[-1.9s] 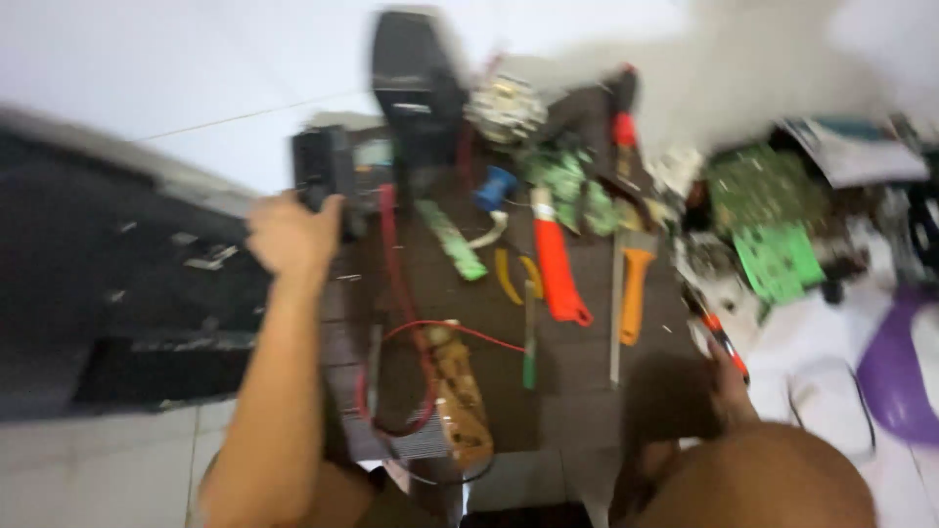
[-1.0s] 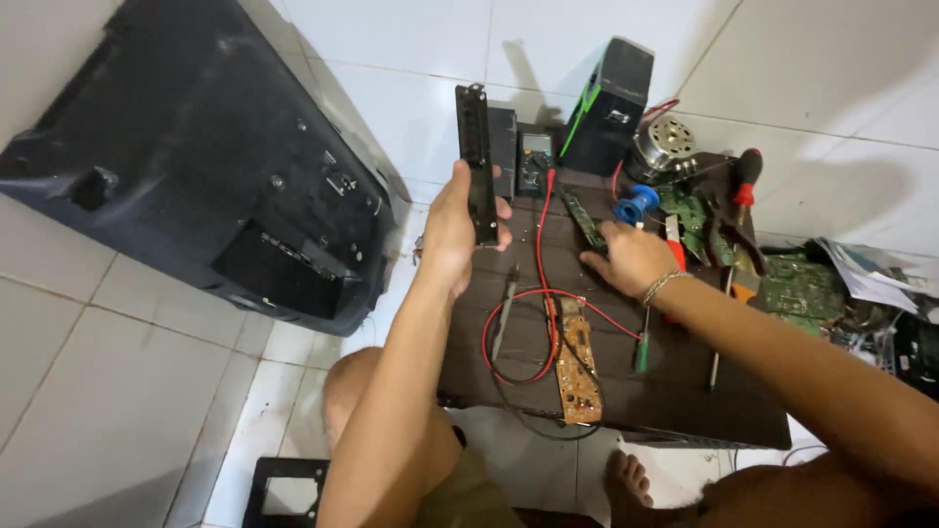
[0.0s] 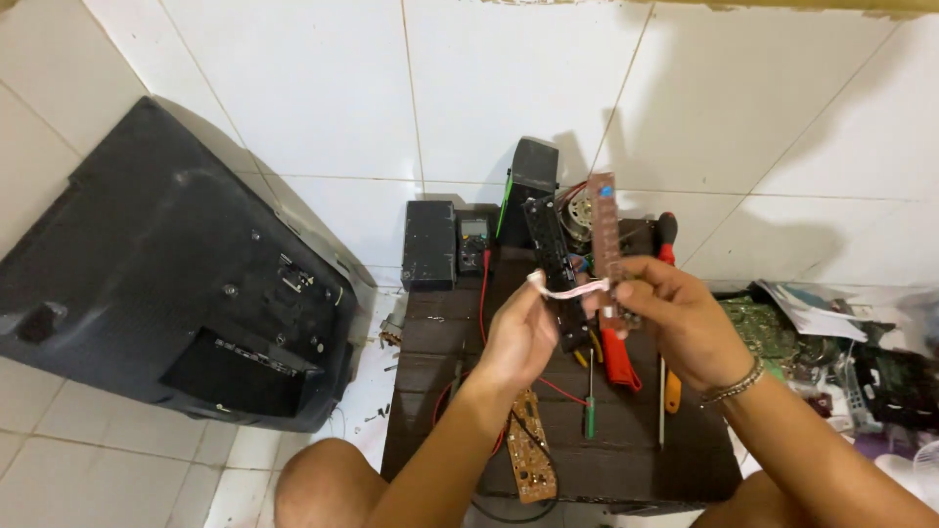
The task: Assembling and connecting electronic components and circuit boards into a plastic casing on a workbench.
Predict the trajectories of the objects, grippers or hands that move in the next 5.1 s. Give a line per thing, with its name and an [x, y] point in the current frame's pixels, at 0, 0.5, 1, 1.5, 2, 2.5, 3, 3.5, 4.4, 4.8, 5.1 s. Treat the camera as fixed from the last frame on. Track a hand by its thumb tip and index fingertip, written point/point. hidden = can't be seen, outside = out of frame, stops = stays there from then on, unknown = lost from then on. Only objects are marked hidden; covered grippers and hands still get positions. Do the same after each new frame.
long black plastic casing: [556, 273] [550, 265] [540, 253] [546, 255] [550, 259] [549, 274] [552, 278] [551, 276] [550, 261] [561, 272] [556, 268]
narrow green and brown circuit board with white cable: [606, 249] [576, 249] [586, 229] [562, 253] [562, 257] [560, 260] [564, 264] [563, 264] [573, 259] [575, 250] [570, 256]
left hand: [540, 270]/[570, 264] [530, 273]/[548, 263] [528, 255]/[549, 238] [544, 274]/[528, 253] [544, 277]/[531, 258] [531, 284]/[536, 259] [540, 285]/[542, 260] [545, 280]/[537, 255] [561, 267]/[550, 237] [561, 268]/[554, 243] [583, 276]/[559, 243]
right hand: [620, 284]/[603, 275] [600, 277]/[578, 265] [601, 277]/[618, 251] [575, 298]/[579, 268] [570, 308]/[573, 269] [584, 290]/[569, 261] [590, 298]/[579, 266] [580, 327]/[572, 260] [581, 325]/[579, 266] [613, 300]/[601, 259] [586, 326]/[593, 266]

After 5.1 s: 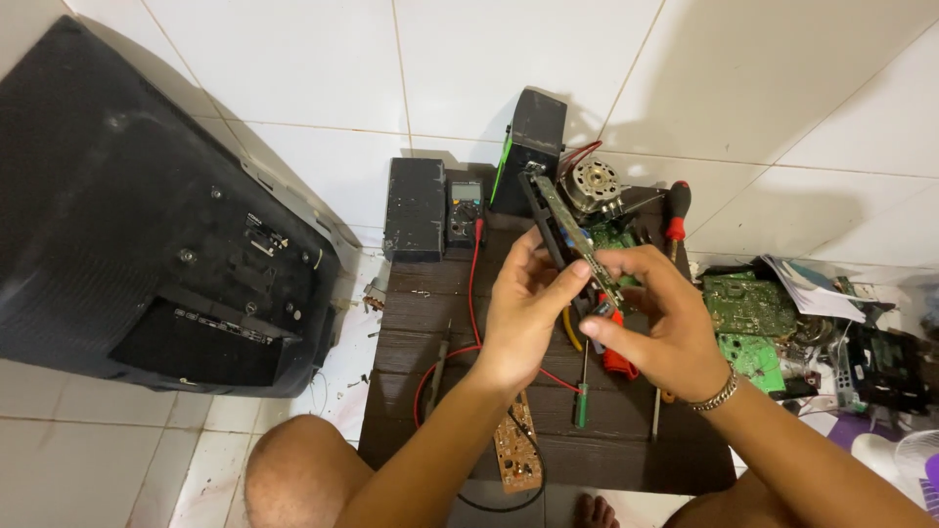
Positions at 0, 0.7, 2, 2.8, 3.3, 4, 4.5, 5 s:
long black plastic casing: [558, 255] [556, 268] [538, 270] [539, 273] [537, 271] [539, 272] [534, 274] [531, 269]
narrow green and brown circuit board with white cable: [575, 241] [579, 251] [545, 270] [551, 261] [552, 262] [551, 270] [540, 268] [538, 264]
left hand: [590, 269]/[563, 225] [558, 246]/[570, 248] [520, 241]/[570, 234] [556, 255]/[579, 240] [557, 257]/[577, 245] [556, 258]/[577, 265] [545, 244]/[567, 249] [540, 242]/[567, 238]
right hand: [589, 325]/[602, 256] [598, 302]/[593, 263] [563, 342]/[551, 290] [560, 338]/[570, 273] [558, 341]/[568, 275] [560, 343]/[562, 281] [572, 330]/[565, 276] [561, 340]/[558, 269]

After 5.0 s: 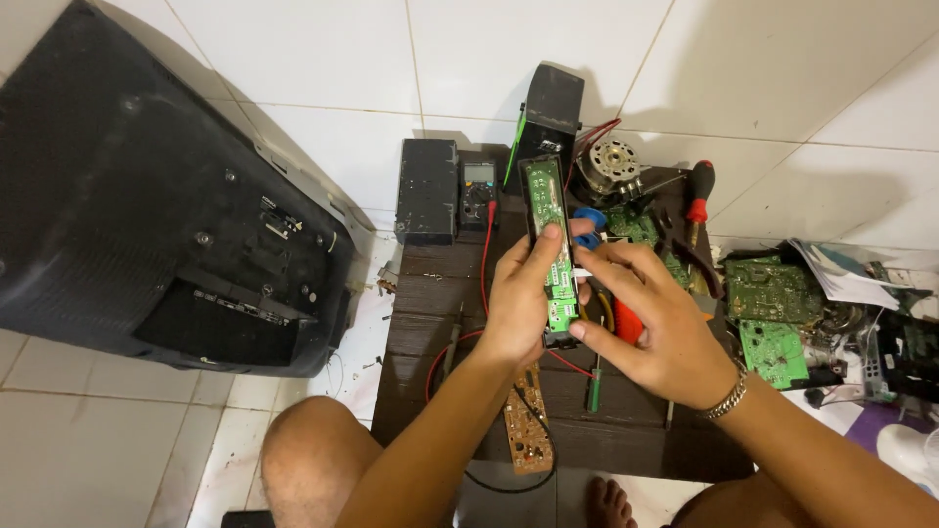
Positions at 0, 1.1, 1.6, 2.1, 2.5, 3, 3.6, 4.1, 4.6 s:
narrow green and brown circuit board with white cable: [553, 248] [553, 242] [564, 238] [566, 231] [549, 237] [558, 244] [557, 243] [551, 244] [540, 235]
left hand: [556, 225]/[584, 221] [544, 225]/[572, 222] [564, 226]/[566, 208] [561, 222]/[565, 217] [594, 251]/[575, 233] [596, 251]/[586, 242] [593, 249]/[583, 240] [588, 249]/[576, 245] [571, 238]/[563, 237]
right hand: [576, 326]/[575, 253] [583, 306]/[595, 299] [599, 301]/[612, 284] [603, 294]/[614, 269] [609, 289]/[616, 267] [640, 268]/[635, 250] [631, 264]/[623, 255] [632, 265]/[624, 263] [597, 278]/[596, 271]

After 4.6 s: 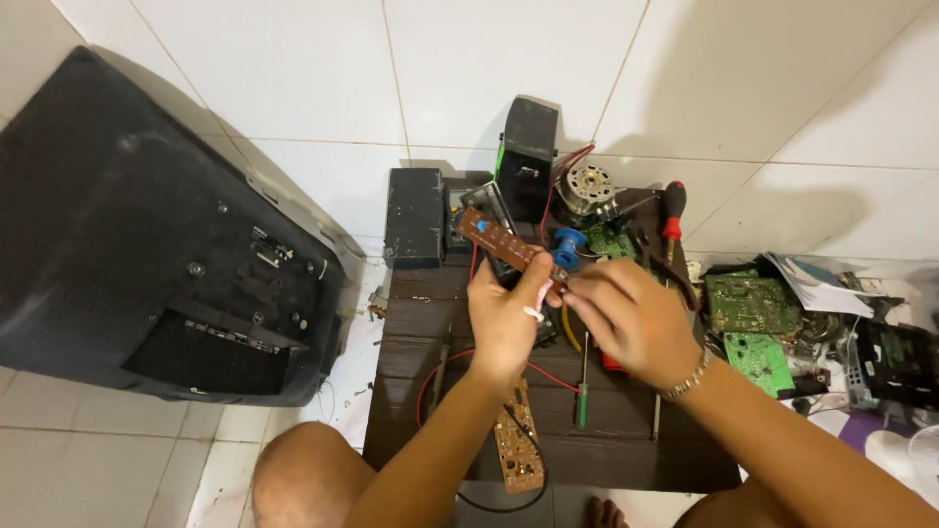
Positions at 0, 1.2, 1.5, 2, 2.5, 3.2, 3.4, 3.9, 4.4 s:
long black plastic casing: [511, 265] [488, 256] [500, 257] [504, 261] [500, 262] [478, 253] [484, 254] [491, 255] [498, 256]
narrow green and brown circuit board with white cable: [518, 252] [499, 245] [512, 249] [514, 252] [510, 251] [489, 245] [492, 244] [507, 243] [514, 233]
left hand: [548, 254]/[541, 254] [519, 245]/[513, 244] [532, 249]/[526, 246] [531, 250]/[526, 246] [528, 249]/[523, 246] [515, 244]/[508, 239] [517, 242]/[511, 239] [496, 231]/[511, 231] [471, 239]/[508, 236]
right hand: [573, 291]/[572, 284] [549, 261]/[556, 259] [560, 241]/[569, 277] [552, 249]/[561, 283] [548, 246]/[563, 279] [579, 251]/[589, 261] [593, 254]/[593, 236] [546, 282]/[543, 243] [554, 269]/[538, 268]

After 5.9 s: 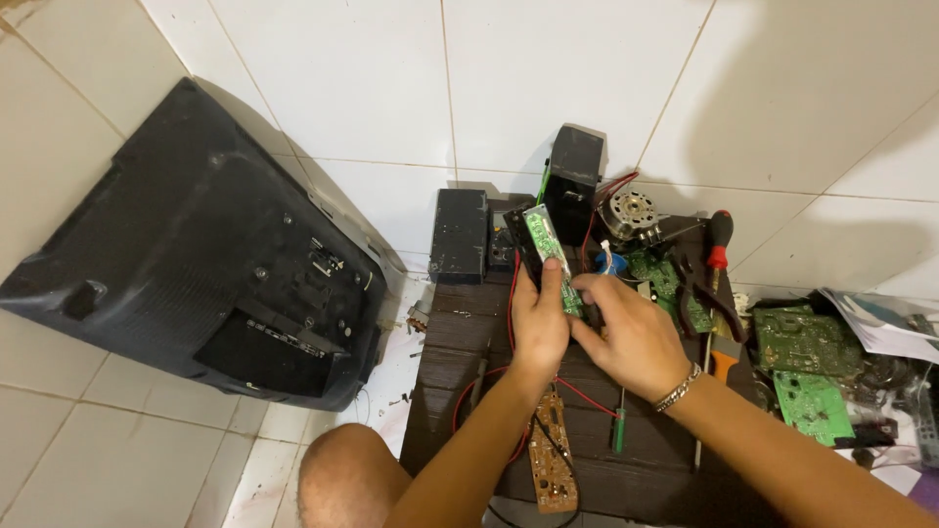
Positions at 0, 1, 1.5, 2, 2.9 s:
left hand: [550, 258]/[538, 247] [531, 266]/[533, 263] [534, 263]/[557, 252] [527, 270]/[541, 263] [538, 258]/[533, 257]
right hand: [575, 326]/[579, 286] [585, 309]/[591, 258] [570, 315]/[561, 293] [587, 315]/[594, 245] [598, 301]/[592, 262]

